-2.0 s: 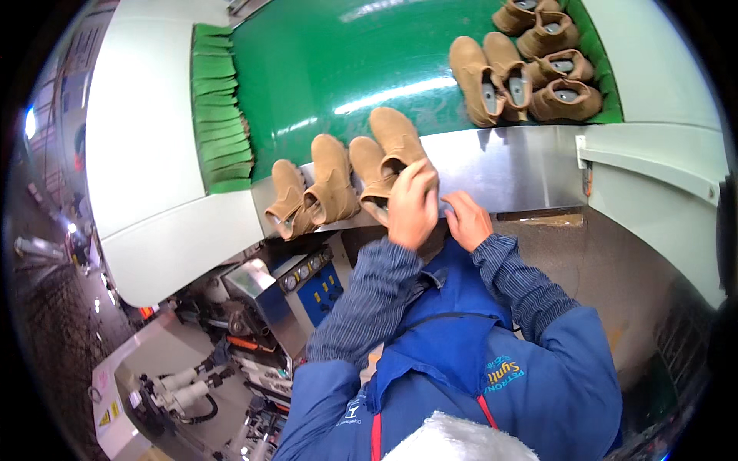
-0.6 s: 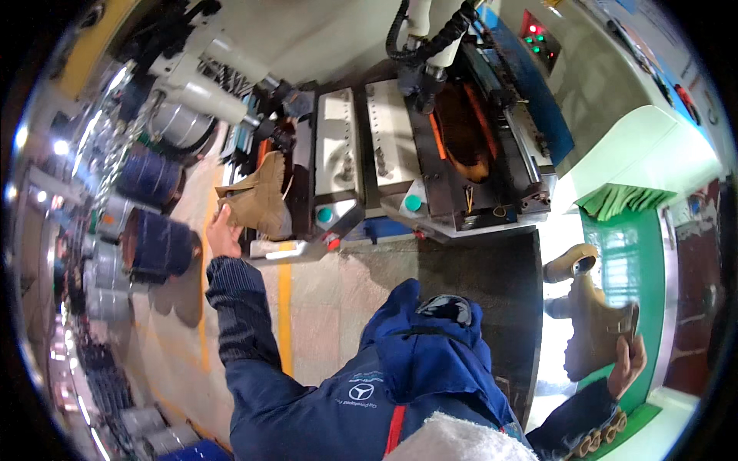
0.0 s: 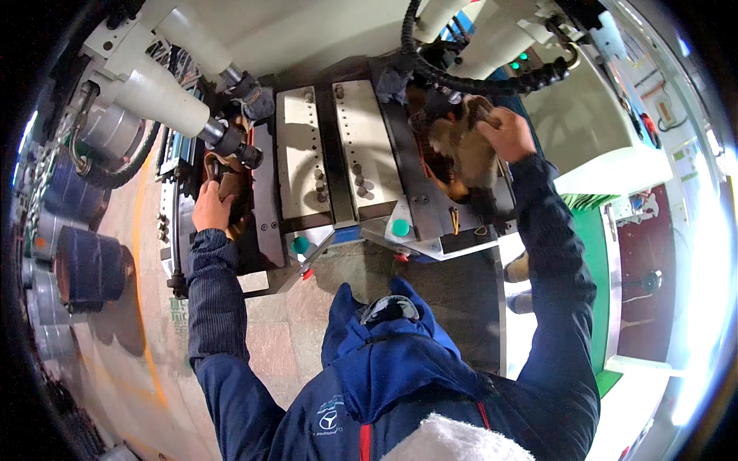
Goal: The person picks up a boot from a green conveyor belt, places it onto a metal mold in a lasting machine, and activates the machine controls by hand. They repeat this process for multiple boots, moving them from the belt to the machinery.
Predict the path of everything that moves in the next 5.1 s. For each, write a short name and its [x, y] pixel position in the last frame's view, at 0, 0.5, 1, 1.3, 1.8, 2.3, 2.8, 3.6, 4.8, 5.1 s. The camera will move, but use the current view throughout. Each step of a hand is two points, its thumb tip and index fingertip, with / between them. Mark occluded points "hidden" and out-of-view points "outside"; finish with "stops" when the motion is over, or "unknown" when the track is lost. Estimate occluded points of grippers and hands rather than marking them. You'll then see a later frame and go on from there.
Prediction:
tan suede boot: [467, 144] [441, 151] [439, 148] [442, 144] [446, 135] [453, 134] stops
tan suede boot: [521, 302] [521, 302] [521, 302] [521, 302] [521, 302] [521, 302] [521, 302] [524, 295] [523, 276] [520, 278]
left hand: [228, 199]/[217, 191] [216, 183]/[214, 174] [232, 183]/[225, 171] [306, 214]/[302, 198] [334, 282]/[333, 274] [305, 368]/[304, 370] [318, 308]/[318, 308] [350, 327]/[349, 323] [367, 345]/[368, 343] [363, 335]/[366, 333]
right hand: [483, 124]/[489, 114] [441, 145]/[445, 139] [435, 140]/[431, 127] [387, 193]/[387, 172] [446, 156]/[469, 146] [475, 253]/[473, 241] [498, 285]/[499, 270] [524, 300]/[525, 296] [518, 283]/[522, 277] [518, 286]/[521, 278]

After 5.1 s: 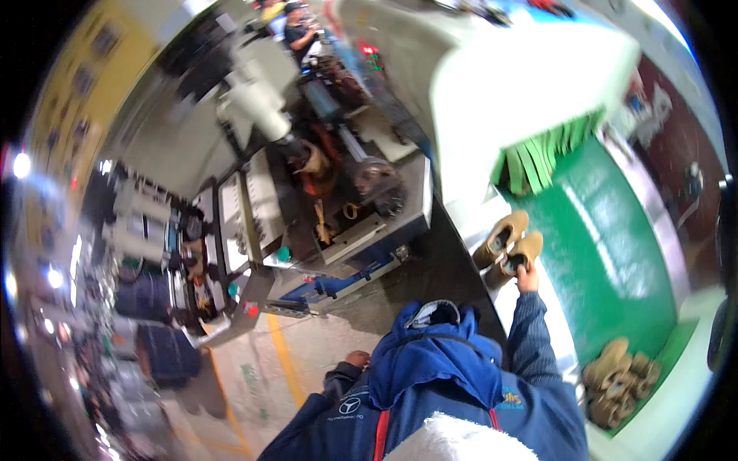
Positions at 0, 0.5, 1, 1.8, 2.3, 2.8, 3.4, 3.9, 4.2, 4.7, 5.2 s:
tan suede boot: [196, 261] [196, 261] [196, 261] [196, 261] [196, 261] [196, 261] [201, 259] [215, 259] [189, 275] [248, 280] [553, 309]
tan suede boot: [311, 165] [311, 165] [311, 165] [311, 165] [311, 165] [311, 165] [328, 159] [348, 155] [534, 259] [576, 354] [581, 357]
left hand: [367, 361]/[371, 359] [368, 357]/[369, 354] [343, 372]/[343, 370] [358, 376]/[360, 372] [337, 342]/[341, 343] [234, 320]/[239, 320] [208, 274]/[196, 265] [201, 260]/[202, 260] [165, 269]/[163, 268] [199, 273]/[204, 268] [545, 330]/[537, 326]
right hand: [519, 268]/[523, 258] [536, 263]/[539, 254] [531, 212]/[538, 204] [338, 294]/[336, 283] [338, 281]/[338, 269] [327, 193]/[334, 174] [336, 165]/[348, 153] [390, 85]/[398, 95] [597, 259]/[600, 275] [557, 369]/[562, 374] [571, 370]/[575, 364]

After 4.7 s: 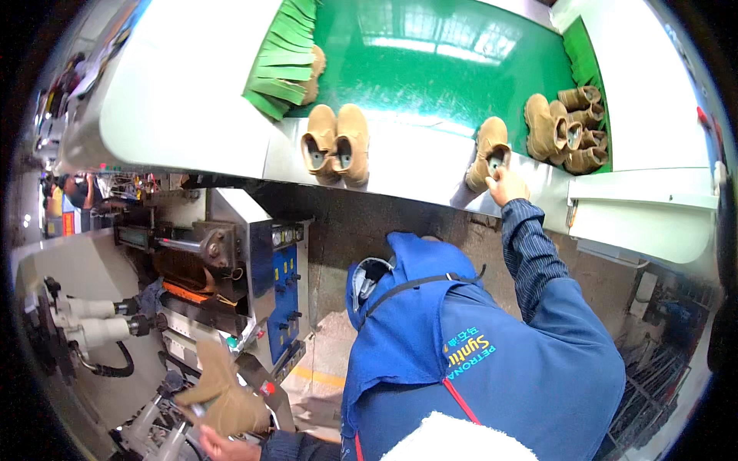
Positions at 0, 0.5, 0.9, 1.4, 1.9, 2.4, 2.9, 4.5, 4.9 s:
tan suede boot: [224, 395] [423, 147] [454, 149] [454, 149] [454, 149] [459, 147] [456, 139] [503, 107] [503, 107]
tan suede boot: [489, 153] [498, 150] [506, 154] [511, 157] [507, 156] [521, 133] [528, 114] [528, 114] hidden
tan suede boot: [319, 141] [319, 141] [319, 141] [319, 141] [319, 141] [319, 141] [319, 141] [297, 319] [260, 443]
left hand: [200, 428]/[200, 422] [433, 172]/[424, 176] [493, 169]/[494, 164] [510, 181]/[509, 173] [499, 181]/[496, 180] [459, 146]/[463, 132] [450, 126]/[443, 128] [294, 348]/[301, 361] [282, 460]/[280, 455]
right hand: [488, 180]/[498, 178] [501, 168]/[499, 160] [512, 180]/[513, 174] [527, 183]/[522, 177] [520, 180]/[514, 177] [534, 126]/[528, 129] [523, 177]/[520, 171] [365, 179]/[352, 162] [355, 156]/[355, 149]

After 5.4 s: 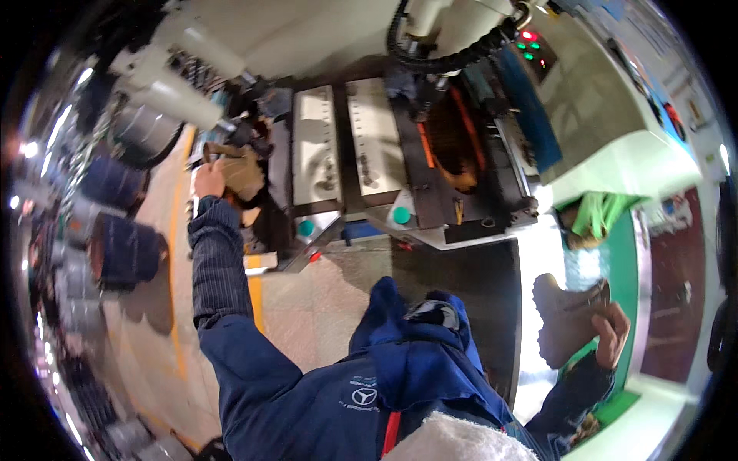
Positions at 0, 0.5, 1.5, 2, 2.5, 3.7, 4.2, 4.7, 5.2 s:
tan suede boot: [570, 318] [481, 141] [449, 128] [441, 117] [452, 121] [465, 122] stops
tan suede boot: [580, 234] [580, 234] [580, 234] [580, 234] [580, 234] hidden [584, 247] [569, 268] [553, 291]
left hand: [220, 160]/[214, 169] [248, 193]/[238, 184] [250, 168]/[250, 146] [257, 172]/[256, 162] [324, 202]/[323, 199] [343, 304]/[342, 305] [357, 325]/[353, 325] [479, 274]/[480, 269] [531, 301]/[533, 290]
right hand: [601, 321]/[602, 322] [497, 120]/[501, 113] [456, 137]/[457, 130] [414, 154]/[411, 142] [447, 142]/[478, 127] [561, 238]/[560, 227] [568, 259]/[580, 256] [561, 275]/[562, 279] [545, 297]/[548, 293]

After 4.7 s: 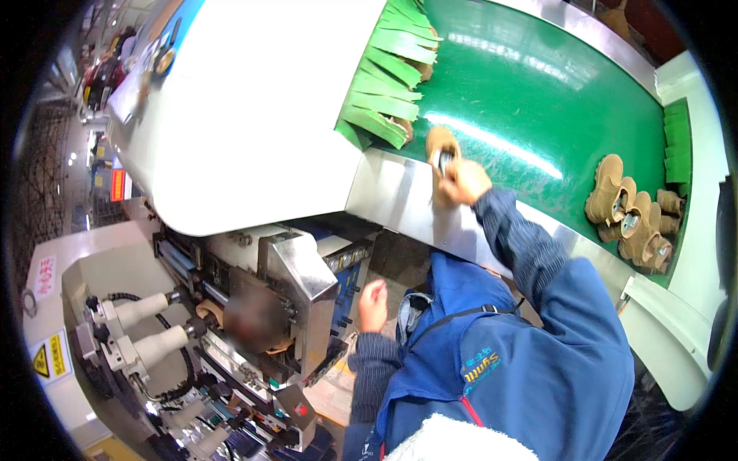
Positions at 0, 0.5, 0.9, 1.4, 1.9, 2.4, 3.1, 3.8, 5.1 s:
tan suede boot: [444, 161] [461, 202] [463, 199] [521, 211] [522, 206] [528, 203] stops
tan suede boot: [400, 130] [400, 130] [400, 130] [400, 130] [400, 130] [407, 126] [456, 219] [451, 215] hidden
left hand: [386, 291]/[383, 284] [452, 241]/[445, 227] [461, 236]/[462, 228] [503, 224]/[501, 221] [415, 167]/[417, 167] [395, 126]/[390, 129] [447, 245]/[440, 243] [445, 233]/[433, 241] [293, 400]/[286, 398]
right hand: [443, 187]/[451, 183] [450, 237]/[452, 222] [462, 221]/[460, 224] [518, 230]/[517, 232] [525, 233]/[524, 235] [493, 227]/[496, 217] [462, 241]/[462, 229] [452, 238]/[453, 238] [279, 307]/[252, 294]

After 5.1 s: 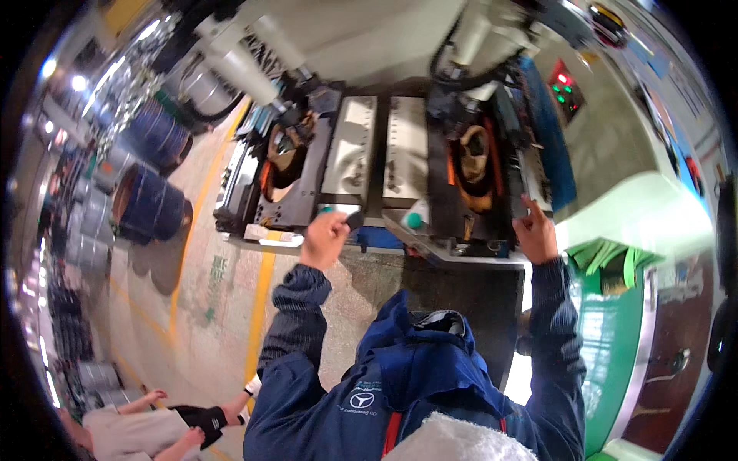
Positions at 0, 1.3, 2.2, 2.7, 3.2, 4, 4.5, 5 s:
tan suede boot: [286, 150] [303, 191] [570, 413] [568, 409] [568, 409] hidden hidden hidden
tan suede boot: [474, 159] [581, 413] [563, 429] [565, 426] [565, 426] hidden hidden hidden
tan suede boot: [558, 377] [558, 377] [558, 377] [558, 377] [545, 340] [559, 363] [511, 173] [484, 176]
tan suede boot: hidden [550, 315] [550, 315] [552, 312] [518, 320] [272, 158] [289, 155] [286, 149]
left hand: [346, 227]/[345, 217] [338, 215]/[329, 207] [552, 410]/[557, 409] [537, 330]/[547, 320] [511, 312]/[503, 312] [256, 143]/[253, 149] [287, 170]/[279, 162] [279, 157]/[276, 150]
right hand: [519, 223]/[528, 196] [579, 412]/[578, 418] [544, 425]/[544, 427] [537, 409]/[548, 409] [530, 350]/[540, 346] [582, 369]/[583, 364] [524, 155]/[527, 150] [487, 165]/[488, 160]

